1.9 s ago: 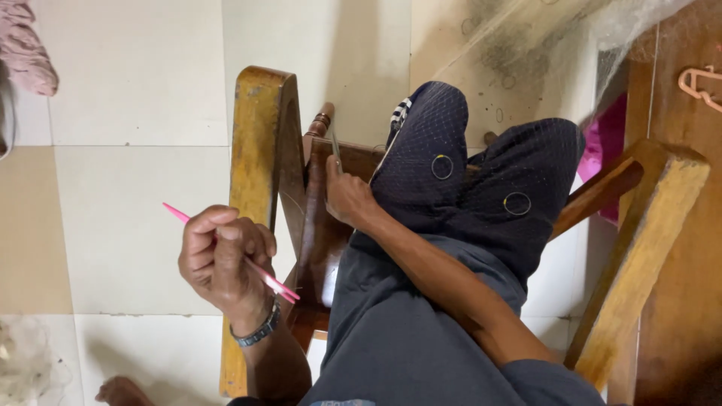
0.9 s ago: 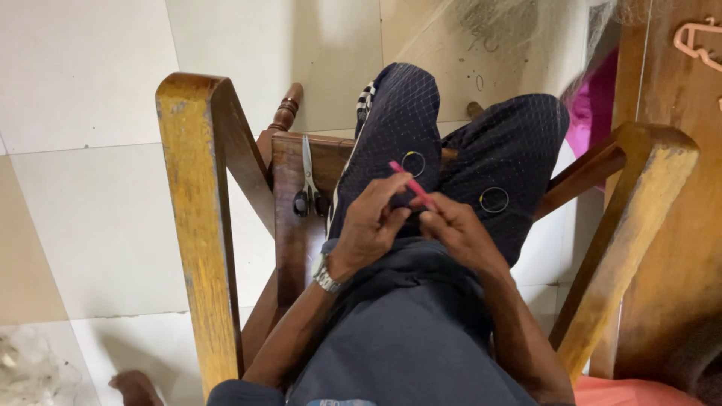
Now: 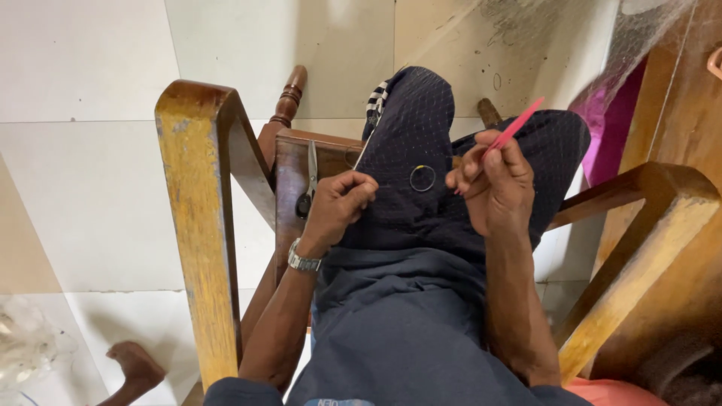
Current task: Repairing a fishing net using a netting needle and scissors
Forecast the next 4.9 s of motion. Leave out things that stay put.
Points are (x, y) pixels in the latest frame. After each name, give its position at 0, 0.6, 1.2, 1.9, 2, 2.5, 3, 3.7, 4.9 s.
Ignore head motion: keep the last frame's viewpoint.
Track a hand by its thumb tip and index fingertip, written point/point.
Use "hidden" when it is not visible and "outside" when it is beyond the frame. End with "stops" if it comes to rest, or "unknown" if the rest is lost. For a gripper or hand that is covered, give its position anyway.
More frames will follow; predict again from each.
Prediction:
pink netting needle: (499, 143) (445, 163) (417, 165) (395, 90) (407, 74) (448, 45) (451, 80) (461, 91) (483, 66)
translucent fishing net: (536, 122) (536, 122) (532, 121) (535, 118) (535, 118) (536, 119) (537, 121) (538, 120) (556, 119)
left hand: (373, 184)/(375, 189) (404, 188)/(406, 186) (403, 197)/(406, 196) (389, 189)/(392, 189) (377, 173)/(382, 175) (391, 155)/(397, 157) (402, 162)/(408, 162) (391, 159)/(395, 163) (392, 161)/(394, 166)
right hand: (491, 155)/(481, 138) (453, 168)/(445, 162) (422, 167)/(416, 160) (392, 100)/(389, 102) (397, 80)/(397, 89) (437, 46)/(432, 61) (440, 86)/(439, 92) (455, 91)/(451, 91) (471, 67)/(464, 78)

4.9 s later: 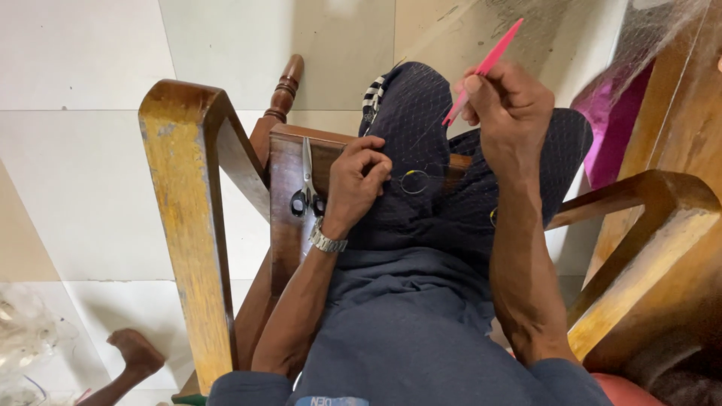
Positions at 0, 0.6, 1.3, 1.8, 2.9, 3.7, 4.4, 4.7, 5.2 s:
pink netting needle: (483, 72) (459, 69) (455, 78) (439, 111) (442, 145) (412, 178) (367, 171) (376, 120) (412, 88)
translucent fishing net: (558, 120) (555, 121) (554, 121) (550, 121) (544, 120) (523, 118) (519, 124) (516, 127) (525, 125)
left hand: (388, 164)/(390, 168) (383, 163)/(383, 172) (381, 166)/(383, 167) (388, 178)/(387, 149) (380, 160)/(382, 166) (372, 150)/(374, 161) (375, 160)/(382, 167) (382, 166)/(384, 173) (384, 172)/(388, 178)
right hand: (471, 73)/(463, 83) (442, 76)/(439, 82) (436, 84)/(435, 92) (420, 121)/(419, 121) (454, 140)/(449, 134) (423, 183)/(421, 175) (366, 168)/(365, 164) (373, 122)/(373, 122) (409, 90)/(401, 97)

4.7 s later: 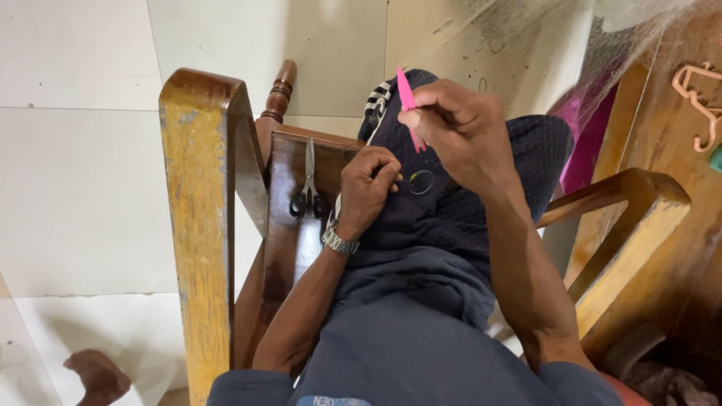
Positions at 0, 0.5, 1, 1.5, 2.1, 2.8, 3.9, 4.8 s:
pink netting needle: (410, 109) (444, 80) (402, 74) (391, 119) (423, 180) (417, 179) (394, 127) (426, 137)
translucent fishing net: (525, 124) (531, 123) (529, 121) (532, 118) (515, 114) stops
right hand: (407, 111)/(407, 111) (442, 82)/(433, 89) (406, 82)/(399, 86) (415, 120)/(394, 110) (434, 189)/(430, 178) (424, 186)/(420, 173) (387, 125)/(388, 127) (413, 140)/(403, 140)

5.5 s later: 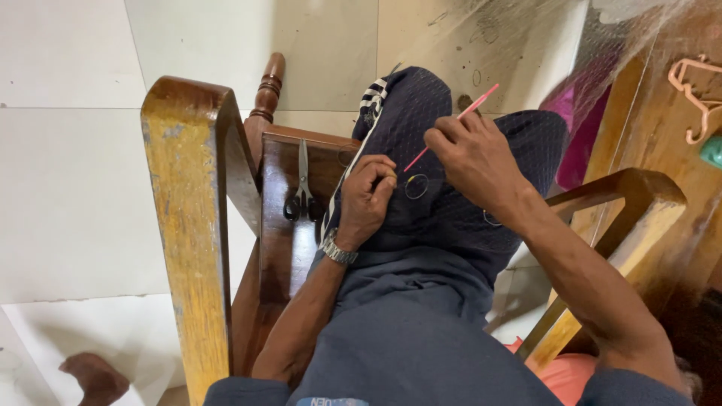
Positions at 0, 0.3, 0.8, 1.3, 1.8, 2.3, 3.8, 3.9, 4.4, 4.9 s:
pink netting needle: (451, 126) (444, 137) (426, 166) (345, 266) (334, 288) (326, 273) (421, 185) (420, 185) (398, 176) (383, 188)
left hand: (392, 175)/(393, 182) (395, 175)/(396, 179) (396, 174)/(397, 178) (393, 176)/(394, 181) (392, 183)/(391, 191) (394, 185)/(393, 188) (387, 159)/(387, 167) (386, 160)/(387, 167) (381, 157)/(381, 165) (391, 162)/(394, 168)
right hand: (442, 141)/(432, 137) (436, 150)/(428, 147) (415, 172)/(418, 173) (334, 278)/(331, 272) (323, 306)/(311, 298) (315, 287)/(309, 282) (432, 190)/(427, 181) (428, 189)/(424, 180) (409, 177)/(409, 165) (392, 187)/(381, 190)

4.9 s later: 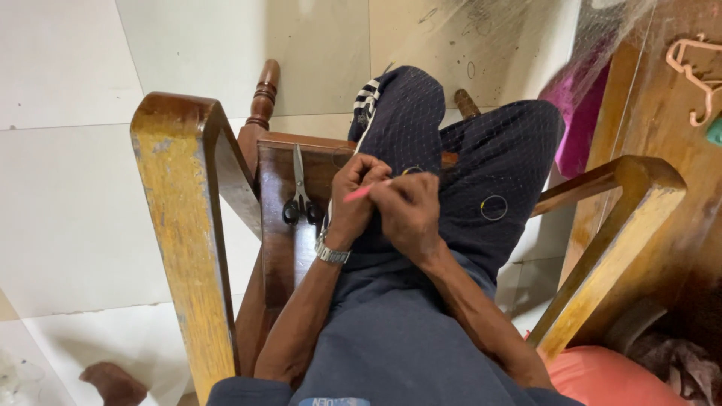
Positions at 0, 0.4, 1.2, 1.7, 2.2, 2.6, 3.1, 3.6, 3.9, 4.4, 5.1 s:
pink netting needle: (372, 191) (340, 269) (420, 189) (418, 201) (443, 240) (416, 211) (399, 205) (407, 188) (402, 196) (406, 192) (408, 177)
left hand: (381, 164)/(385, 170) (381, 169)/(386, 174) (387, 172)/(383, 168) (380, 170)/(373, 172) (380, 169)/(366, 171) (378, 173)/(366, 175) (379, 174)/(367, 179) (379, 176)/(368, 181) (374, 173)/(363, 177) (379, 177)/(370, 183) (379, 181)/(376, 181)
right hand: (381, 190)/(371, 193) (351, 267)/(339, 264) (422, 197)/(417, 184) (420, 208)/(414, 194) (437, 248)/(431, 240) (416, 217)/(408, 205) (404, 212)/(393, 202) (411, 197)/(402, 182) (405, 203)/(398, 189) (416, 201)/(408, 190) (405, 183)/(397, 180)

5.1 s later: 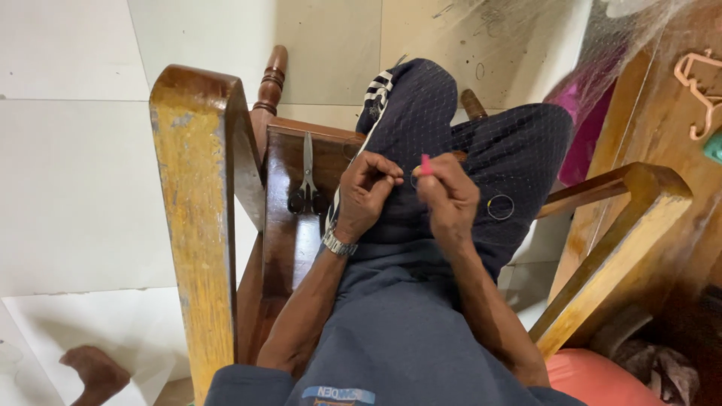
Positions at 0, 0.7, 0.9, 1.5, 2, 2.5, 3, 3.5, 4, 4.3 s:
pink netting needle: (426, 169) (449, 240) (399, 242) (428, 196) (416, 192) (415, 191) (408, 180) (394, 205) (464, 242) (535, 114)
right hand: (423, 176)/(415, 172) (441, 243)/(431, 239) (396, 242)/(388, 238) (431, 199)/(425, 187) (417, 195)/(411, 183) (416, 194)/(411, 183) (409, 184)/(404, 171) (384, 205)/(380, 201) (461, 255)/(453, 248) (551, 101)/(546, 96)

